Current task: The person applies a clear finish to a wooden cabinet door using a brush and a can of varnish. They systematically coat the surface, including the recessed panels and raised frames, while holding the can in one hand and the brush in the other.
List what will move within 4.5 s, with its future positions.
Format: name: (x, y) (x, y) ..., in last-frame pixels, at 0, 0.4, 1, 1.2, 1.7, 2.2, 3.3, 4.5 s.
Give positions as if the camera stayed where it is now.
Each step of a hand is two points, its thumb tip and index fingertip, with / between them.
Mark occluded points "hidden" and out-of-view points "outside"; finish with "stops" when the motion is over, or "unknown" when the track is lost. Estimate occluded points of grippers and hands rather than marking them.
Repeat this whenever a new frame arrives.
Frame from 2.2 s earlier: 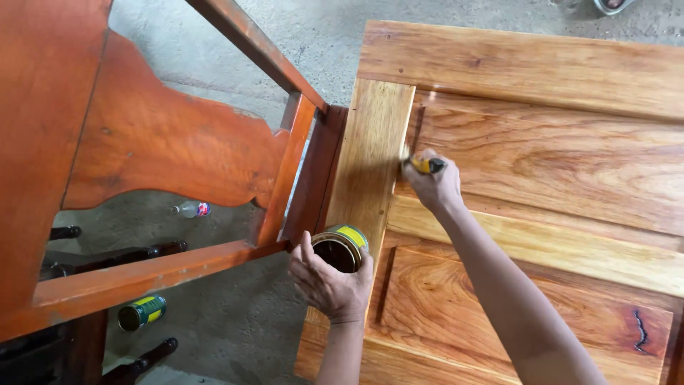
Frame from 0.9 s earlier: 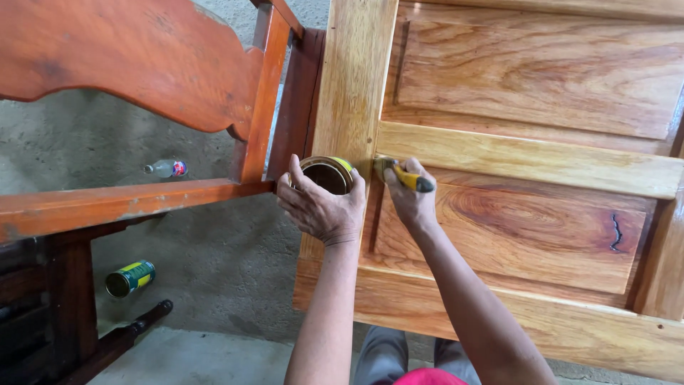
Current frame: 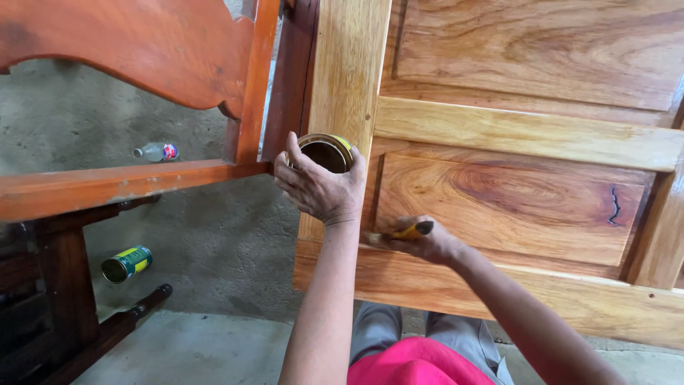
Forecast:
open green and yellow varnish can: (324, 155) (322, 155) (326, 156) (325, 156) (331, 157) (338, 157) (346, 157) (348, 185)
yellow-handled paintbrush: (400, 232) (386, 225) (390, 227) (394, 221) (384, 229) (466, 244) (461, 253) outside
left hand: (349, 147)/(288, 134) (353, 148)/(289, 134) (354, 149)/(292, 136) (354, 149)/(292, 137) (356, 149)/(296, 136) (361, 150)/(302, 137) (356, 160)/(305, 141) (353, 183)/(296, 168)
right hand: (389, 246)/(390, 239) (379, 240)/(380, 237) (375, 240)/(382, 239) (382, 231)/(390, 233) (374, 238)/(384, 235) (456, 253)/(464, 255) (463, 262)/(459, 251) outside

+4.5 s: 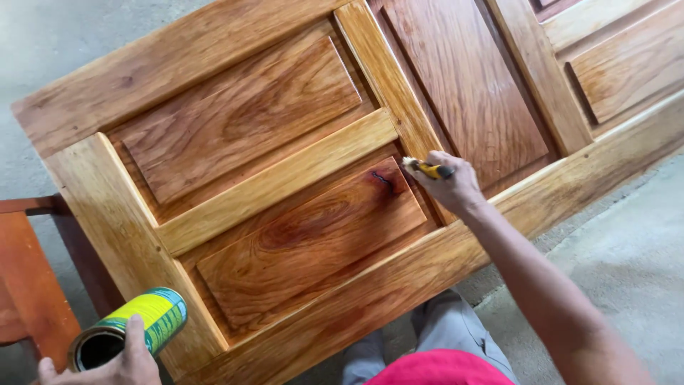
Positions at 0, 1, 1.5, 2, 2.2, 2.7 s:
open green and yellow varnish can: (128, 330) (405, 270) (466, 218) (472, 217) (469, 223) (461, 238)
yellow-handled paintbrush: (426, 168) (452, 89) (484, 169) (475, 151) (478, 175) (447, 106)
left hand: (132, 325)/(48, 363) (417, 275)/(366, 280) (484, 227)/(440, 220) (495, 228)/(462, 209) (494, 231)/(461, 211) (487, 240)/(460, 228)
right hand: (412, 177)/(430, 180) (437, 89)/(448, 91) (479, 180)/(490, 176) (468, 154)/(476, 152) (476, 180)/(485, 175) (435, 111)/(443, 112)

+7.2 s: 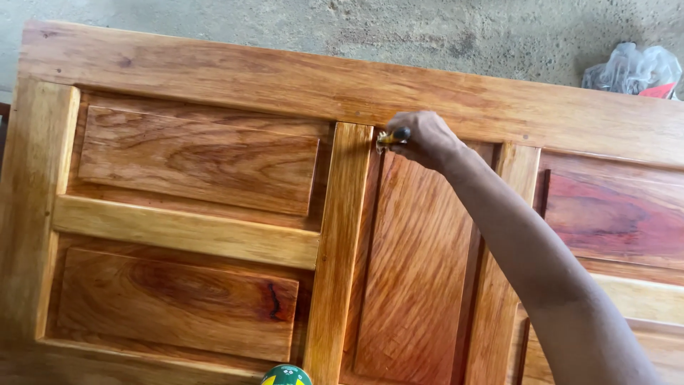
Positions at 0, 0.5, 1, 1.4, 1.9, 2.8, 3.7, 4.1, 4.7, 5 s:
yellow-handled paintbrush: (392, 138) (518, 172) (473, 357) (486, 337) outside outside outside outside outside outside
right hand: (399, 148)/(396, 145) (500, 184)/(511, 181) (465, 352)/(476, 356) (469, 341)/(473, 348) outside outside outside outside outside outside

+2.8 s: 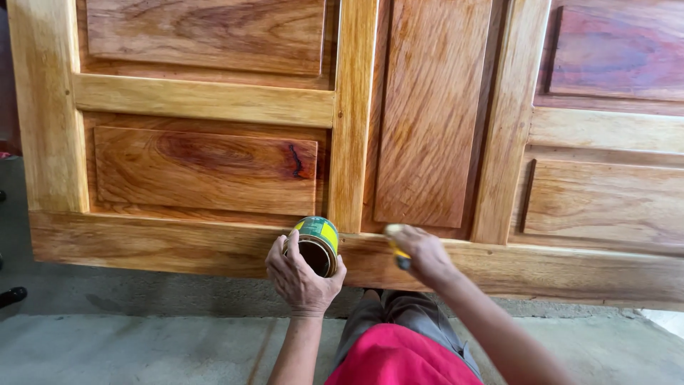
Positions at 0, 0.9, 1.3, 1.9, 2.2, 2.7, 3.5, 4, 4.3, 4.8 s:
open green and yellow varnish can: (313, 246) (315, 246) (314, 246) (316, 248) (316, 248) (316, 246) (317, 246) (317, 243) (318, 245) (326, 253)
yellow-handled paintbrush: (398, 247) (365, 292) (464, 303) (404, 301) (445, 310) (406, 274) (408, 267) (417, 304) (441, 296) (501, 265)
right hand: (398, 251)/(392, 238) (364, 290)/(372, 284) (449, 294)/(459, 302) (394, 299)/(403, 297) (432, 298)/(444, 303) (397, 271)/(406, 275) (396, 267)/(402, 268) (414, 297)/(422, 301) (430, 292)/(441, 298) (496, 257)/(502, 265)

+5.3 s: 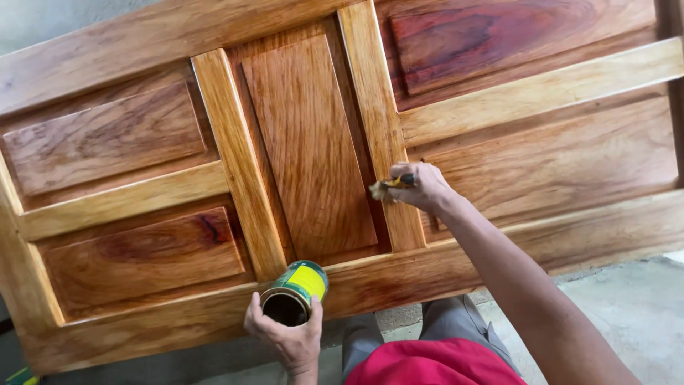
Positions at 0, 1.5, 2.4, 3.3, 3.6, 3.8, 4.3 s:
open green and yellow varnish can: (294, 294) (321, 272) stops
yellow-handled paintbrush: (392, 185) (391, 178) (376, 123) (383, 147) (392, 103) (388, 95) (439, 173)
left hand: (314, 298)/(253, 296) (341, 270)/(283, 278) stops
right hand: (389, 199)/(396, 191) (387, 189)/(393, 187) (371, 143)/(380, 137) (389, 156)/(389, 147) (387, 112)/(391, 115) (380, 97)/(393, 102) (426, 175)/(436, 182)

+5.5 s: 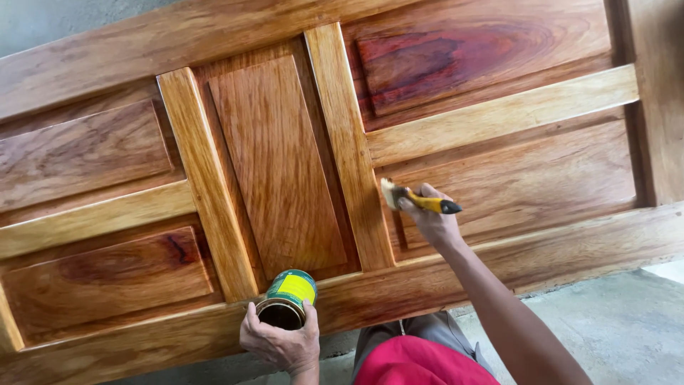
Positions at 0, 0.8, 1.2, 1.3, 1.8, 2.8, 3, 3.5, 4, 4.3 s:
yellow-handled paintbrush: (418, 200) (409, 187) (406, 181) (417, 176) (413, 183) (498, 146) (453, 170) (423, 245) (477, 246) (512, 245)
left hand: (306, 301)/(249, 305) (308, 302)/(249, 306) (314, 300)/(260, 303) (316, 300)/(262, 303) (318, 295)/(266, 299) (317, 296)/(266, 300) (317, 295)/(265, 298) stops
right hand: (402, 206)/(409, 211) (393, 187)/(405, 194) (404, 185)/(412, 178) (418, 181)/(423, 173) (415, 178)/(414, 178) (487, 155)/(500, 150) (461, 167)/(454, 168) (415, 243)/(425, 245) (472, 251)/(479, 246) (508, 252)/(508, 241)

